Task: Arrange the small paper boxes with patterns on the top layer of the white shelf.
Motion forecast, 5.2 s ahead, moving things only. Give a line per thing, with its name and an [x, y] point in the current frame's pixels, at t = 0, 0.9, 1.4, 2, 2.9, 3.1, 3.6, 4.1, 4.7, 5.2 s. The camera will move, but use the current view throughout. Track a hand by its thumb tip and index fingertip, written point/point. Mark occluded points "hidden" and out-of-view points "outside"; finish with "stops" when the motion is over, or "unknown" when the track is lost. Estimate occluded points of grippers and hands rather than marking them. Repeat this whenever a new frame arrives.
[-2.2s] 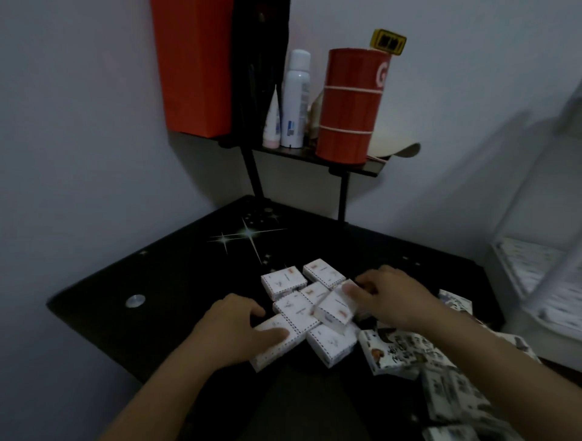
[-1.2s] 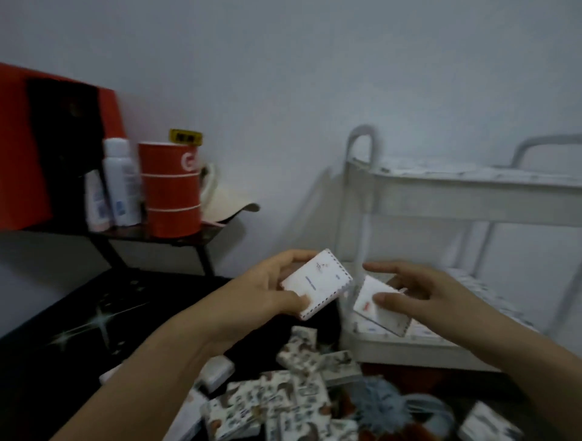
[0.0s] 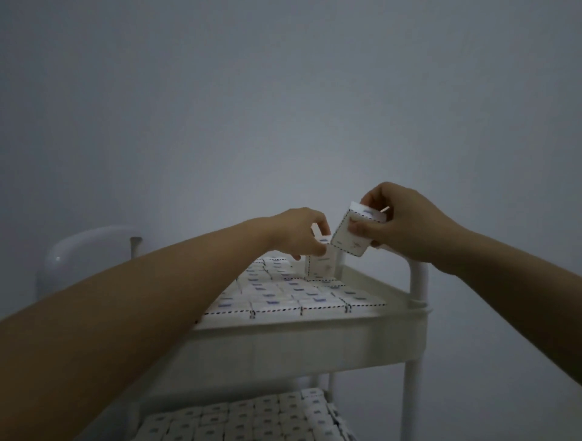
white box with striped border: [320, 258] [297, 272] hidden hidden hidden hidden hidden hidden hidden hidden
white box with striped border: [357, 229] [321, 264] [317, 275] hidden hidden hidden hidden hidden hidden hidden
white box with striped border: hidden hidden hidden hidden hidden hidden hidden [250, 299] [276, 219] [304, 245]
white box with striped border: hidden hidden hidden hidden hidden hidden outside [322, 390] [306, 246] [313, 269]
left hand: [324, 248]/[327, 236] [291, 257]/[308, 269] [290, 251]/[286, 244] outside unknown
right hand: [348, 221]/[360, 209] [306, 254]/[306, 245] [327, 253]/[310, 245] outside unknown

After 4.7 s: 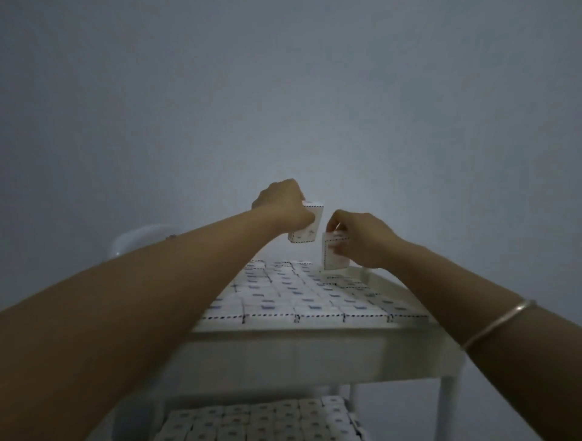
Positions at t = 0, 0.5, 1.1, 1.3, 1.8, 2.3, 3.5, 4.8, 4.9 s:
white box with striped border: [306, 223] [331, 250] [333, 263] [326, 272] hidden hidden hidden hidden hidden
white box with striped border: [336, 251] [340, 275] [344, 283] [344, 283] hidden hidden hidden hidden hidden
white box with striped border: outside outside outside outside outside outside outside [338, 233] [332, 243]
left hand: [309, 213]/[302, 202] [336, 242]/[326, 232] [337, 261]/[338, 251] [328, 262]/[337, 266] [260, 286]/[290, 302] unknown
right hand: [332, 245]/[328, 229] [341, 269]/[325, 270] [355, 267]/[356, 248] [355, 266]/[351, 252] [294, 285]/[281, 264] outside outside [337, 225]/[333, 215] [330, 234]/[325, 225]

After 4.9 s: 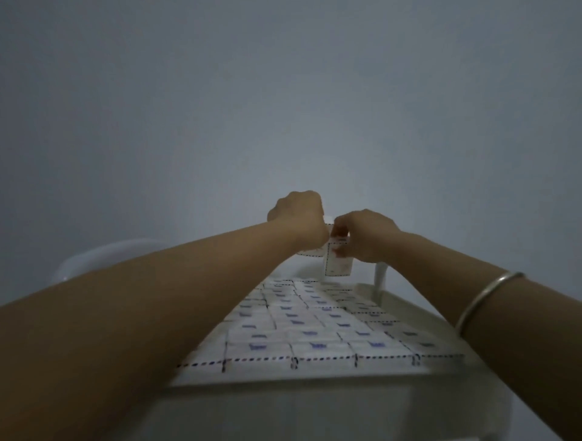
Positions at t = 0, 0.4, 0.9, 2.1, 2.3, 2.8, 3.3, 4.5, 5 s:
white box with striped border: [315, 242] [312, 241] [337, 267] [324, 287] hidden hidden hidden hidden hidden
white box with striped border: [339, 257] [337, 282] [351, 290] hidden hidden hidden hidden hidden hidden
box with green ink illustration: hidden hidden hidden hidden hidden hidden hidden outside [451, 296]
left hand: [316, 224]/[317, 213] [317, 222]/[313, 219] [343, 259]/[341, 244] [342, 265]/[343, 264] [344, 247]/[346, 253] unknown
right hand: [336, 248]/[331, 238] [339, 281]/[325, 276] [357, 278]/[348, 281] [358, 275]/[350, 274] [351, 250]/[345, 252] outside unknown

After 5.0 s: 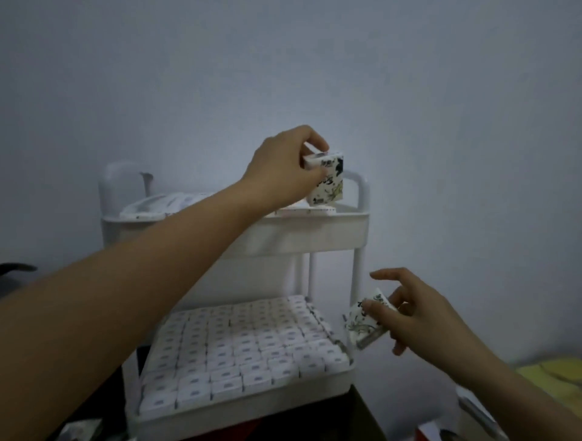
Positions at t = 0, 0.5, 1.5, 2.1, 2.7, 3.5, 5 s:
box with green ink illustration: [325, 178] [349, 201] [333, 215] hidden hidden hidden hidden
box with green ink illustration: [368, 319] [385, 209] [346, 197] hidden hidden hidden hidden
box with brown cartoon illustration: outside outside outside outside outside outside [338, 187]
box with blue cartoon illustration: outside outside outside outside outside outside [361, 251]
left hand: [325, 168]/[328, 150] [354, 197]/[356, 183] [326, 215]/[344, 208] [255, 221]/[271, 222] outside outside [342, 181]/[343, 165]
right hand: [362, 300]/[368, 273] [379, 211]/[385, 200] [321, 184]/[346, 190] [312, 175]/[313, 197] outside outside [363, 237]/[369, 232]

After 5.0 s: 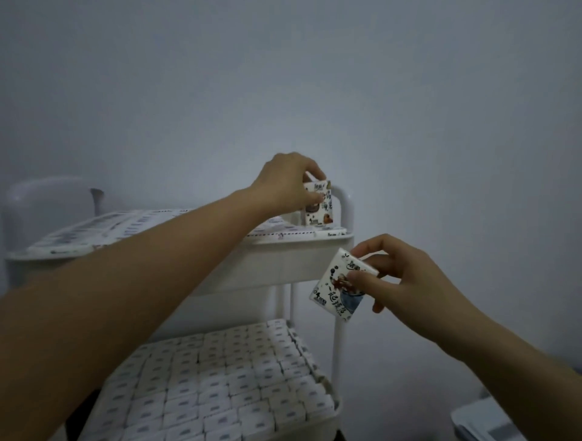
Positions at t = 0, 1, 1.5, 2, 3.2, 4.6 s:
box with brown cartoon illustration: [318, 203] [295, 224] hidden hidden hidden hidden
box with blue cartoon illustration: [344, 285] [306, 183] [303, 220] hidden hidden hidden
box with brown cartoon illustration: hidden hidden hidden hidden outside [286, 177]
box with black ink illustration: hidden hidden hidden hidden outside [331, 266]
left hand: [324, 196]/[324, 177] [287, 213]/[294, 209] [269, 198]/[272, 195] [236, 187]/[261, 187] outside [296, 160]/[283, 142]
right hand: [347, 266]/[353, 260] [315, 169]/[308, 157] [306, 215]/[296, 213] [294, 199]/[269, 202] outside [301, 234]/[295, 222]

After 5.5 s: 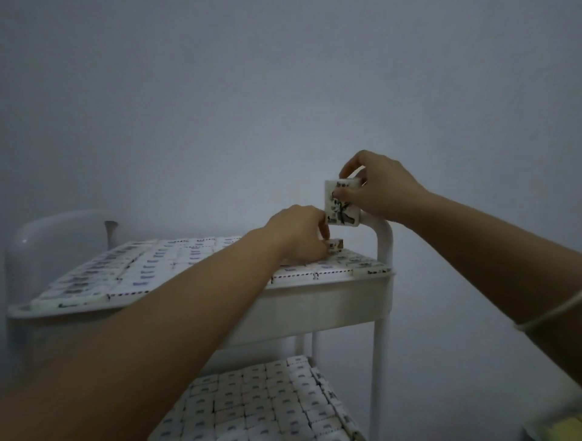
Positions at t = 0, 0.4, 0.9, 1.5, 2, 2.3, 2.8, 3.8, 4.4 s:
box with brown cartoon illustration: [331, 246] [321, 253] hidden hidden hidden hidden hidden hidden hidden
box with black ink illustration: [343, 202] [323, 204] [316, 244] hidden hidden hidden hidden hidden hidden
box with brown cartoon illustration: outside outside outside outside outside outside outside outside [293, 221]
box with cartoon and calligraphy: outside outside outside outside outside outside outside outside [391, 233]
left hand: [327, 245]/[329, 235] [309, 237]/[329, 243] [283, 208]/[299, 210] [151, 323]/[201, 338] outside outside outside outside [345, 226]/[297, 228]
right hand: [335, 188]/[342, 173] [325, 194]/[316, 185] [318, 247]/[307, 242] [246, 304]/[239, 290] outside outside outside outside/[252, 422] [331, 197]/[343, 214]

